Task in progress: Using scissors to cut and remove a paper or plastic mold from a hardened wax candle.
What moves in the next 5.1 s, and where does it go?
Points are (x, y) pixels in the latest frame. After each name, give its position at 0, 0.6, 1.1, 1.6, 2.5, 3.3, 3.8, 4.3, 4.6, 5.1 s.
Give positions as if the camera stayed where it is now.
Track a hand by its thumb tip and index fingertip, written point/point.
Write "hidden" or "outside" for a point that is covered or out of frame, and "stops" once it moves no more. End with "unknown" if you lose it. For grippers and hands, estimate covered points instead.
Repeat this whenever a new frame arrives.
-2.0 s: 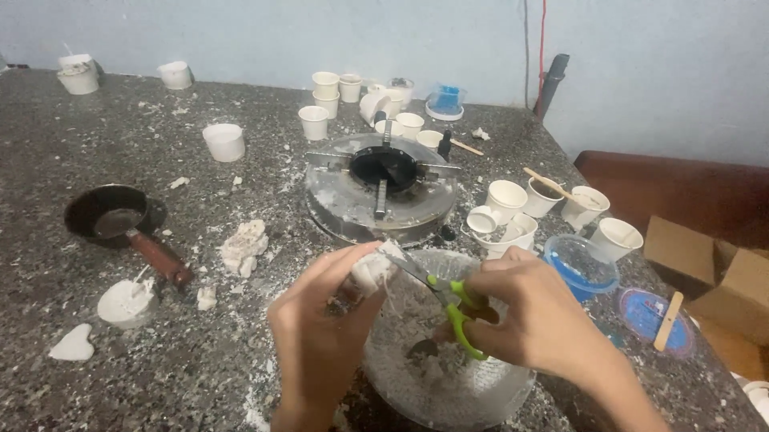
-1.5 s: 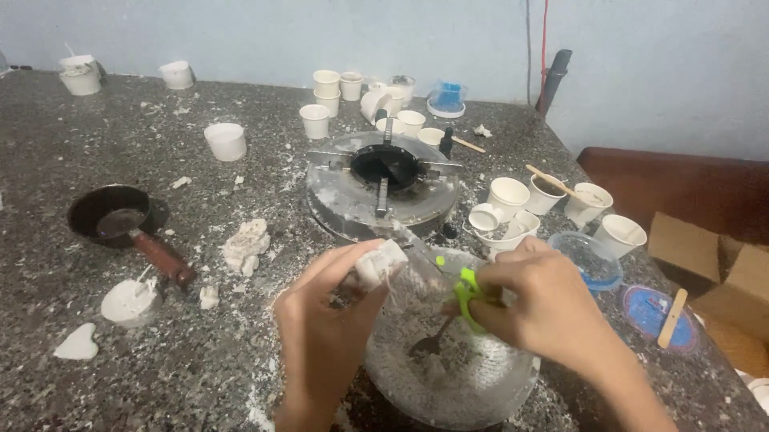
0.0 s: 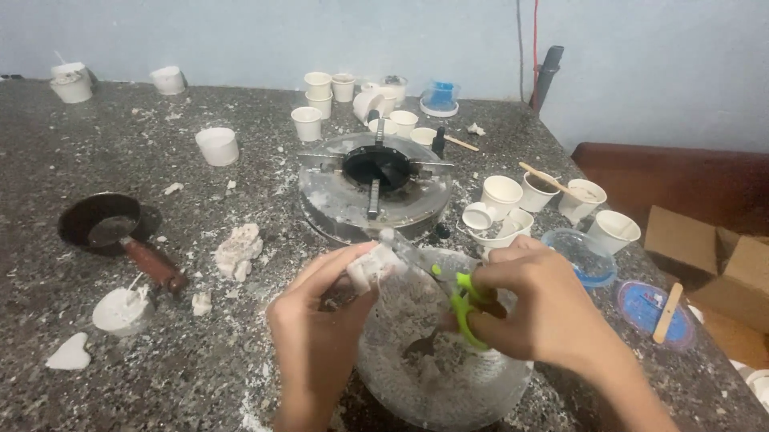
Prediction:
green-handled scissors: (447, 283) (435, 294) (435, 290) (448, 266) (440, 292) (440, 295) (446, 305) (447, 306) (443, 301) (441, 314)
white wax candle with wick: (375, 268) (370, 271) (358, 265) (351, 259) (370, 255) (363, 241) (352, 244) (360, 246) (347, 253) (352, 246)
left hand: (378, 286)/(369, 248) (374, 288)/(369, 249) (368, 286)/(351, 244) (372, 265)/(369, 242) (380, 278)/(357, 216) (363, 294)/(339, 214) (379, 285)/(339, 214) (365, 275)/(347, 213) (355, 273)/(345, 212) (365, 274)/(338, 213)
right hand: (454, 313)/(495, 327) (441, 317)/(487, 332) (458, 307)/(499, 318) (459, 292)/(495, 317) (437, 323)/(489, 327) (442, 334)/(478, 344) (441, 349)/(493, 344) (440, 350)/(491, 344) (440, 335)/(501, 339) (432, 358)/(476, 357)

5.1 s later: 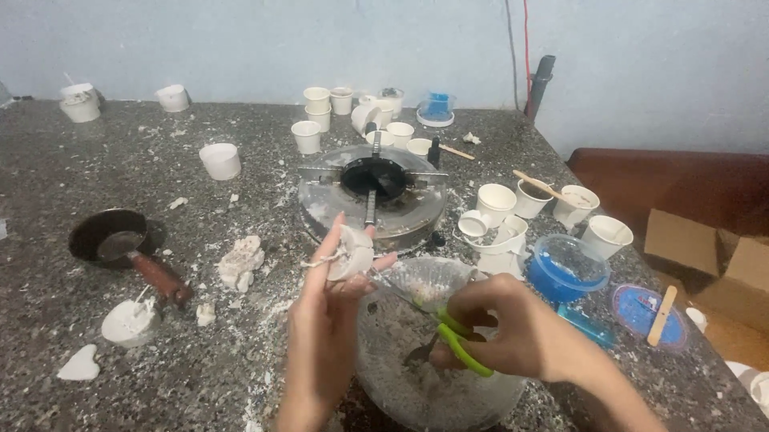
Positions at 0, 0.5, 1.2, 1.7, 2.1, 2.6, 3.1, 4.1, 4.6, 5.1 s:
left hand: (363, 280)/(336, 221) (353, 279)/(358, 276) (336, 276)/(346, 243) (328, 275)/(327, 227) (355, 282)/(344, 234) (340, 276)/(332, 231) (365, 280)/(334, 235) (371, 294)/(334, 236) (380, 295)/(353, 234) (370, 297)/(339, 228)
right hand: (430, 362)/(472, 359) (426, 359)/(466, 364) (438, 337)/(467, 362) (433, 352)/(493, 344) (433, 353)/(496, 340) (452, 330)/(484, 355) (436, 353)/(496, 342) (432, 360)/(492, 347) (429, 355)/(489, 348) (433, 348)/(493, 347)

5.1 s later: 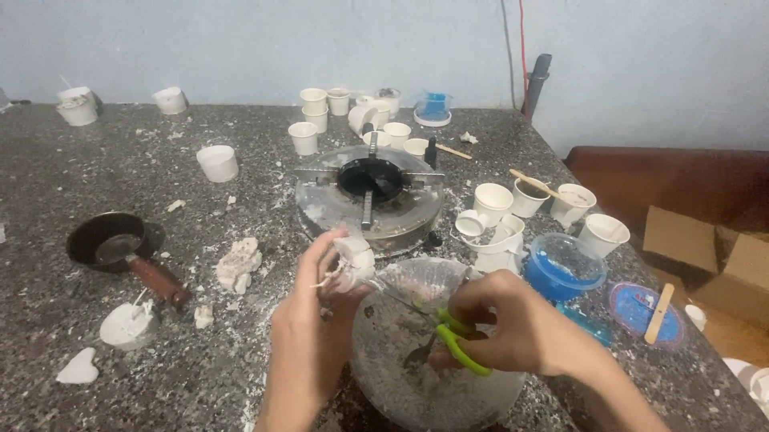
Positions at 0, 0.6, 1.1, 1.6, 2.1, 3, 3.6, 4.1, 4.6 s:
green-handled scissors: (433, 319) (432, 320) (439, 307) (440, 309) (454, 314) (467, 311) (460, 312) stops
white wax candle with wick: (352, 262) (348, 264) (352, 252) (354, 256) (370, 257) stops
left hand: (368, 297)/(336, 228) (364, 293)/(321, 244) (363, 296)/(326, 233) (357, 284)/(331, 238) (377, 279)/(356, 234) (382, 275)/(362, 233) (385, 279)/(361, 236) stops
right hand: (431, 347)/(491, 345) (440, 333)/(487, 342) (435, 344)/(494, 338) (434, 342)/(498, 332) (473, 342)/(515, 333) (460, 354)/(527, 332) (479, 335)/(526, 333) (468, 326)/(528, 323) (454, 343)/(524, 321)

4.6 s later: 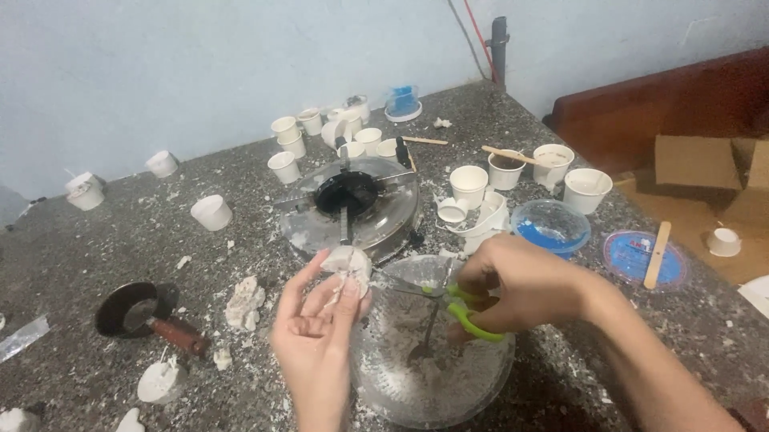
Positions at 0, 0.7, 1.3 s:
right hand: (448, 334)/(505, 299) (449, 310)/(505, 307) (472, 304)/(513, 286)

